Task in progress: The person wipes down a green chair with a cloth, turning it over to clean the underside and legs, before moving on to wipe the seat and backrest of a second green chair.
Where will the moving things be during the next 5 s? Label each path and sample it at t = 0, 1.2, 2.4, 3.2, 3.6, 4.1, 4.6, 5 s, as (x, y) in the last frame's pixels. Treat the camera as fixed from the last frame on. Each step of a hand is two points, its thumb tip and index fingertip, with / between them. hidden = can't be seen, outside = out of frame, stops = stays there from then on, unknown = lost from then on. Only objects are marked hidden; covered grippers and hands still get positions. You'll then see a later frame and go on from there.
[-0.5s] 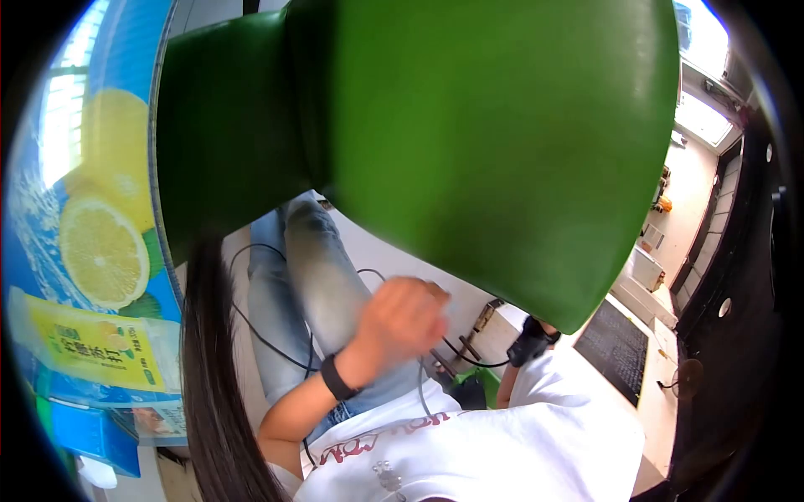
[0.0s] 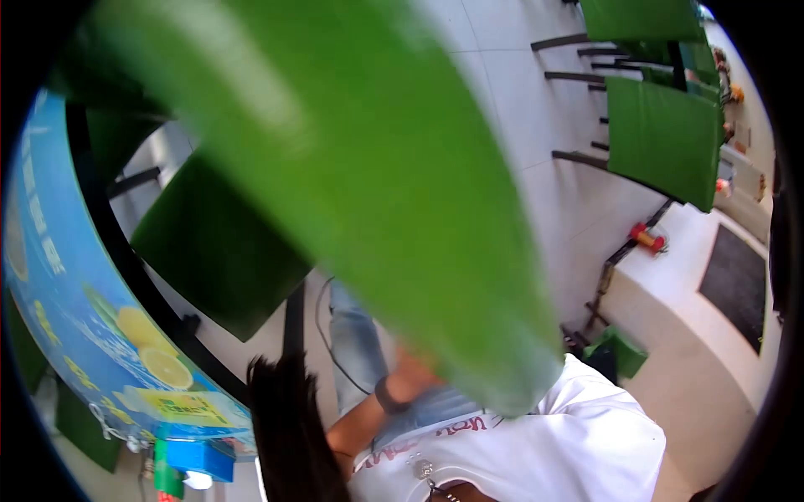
white cloth: hidden (359, 200) (330, 179) (302, 136) (289, 104) (271, 21) (356, 189) (418, 165)
left hand: (457, 347)/(453, 328) (433, 231)/(396, 219) (453, 218)/(423, 187) (410, 193)/(361, 183) (429, 150)/(366, 162) (455, 161)/(365, 160) (426, 168)/(384, 169) (503, 178)/(463, 150)
right hand: (383, 254)/(373, 239) (370, 222)/(354, 204) (347, 206)/(328, 178) (308, 158)/(297, 143) (331, 124)/(285, 96) (324, 67)/outside (362, 191)/(348, 193) (430, 158)/(416, 159)

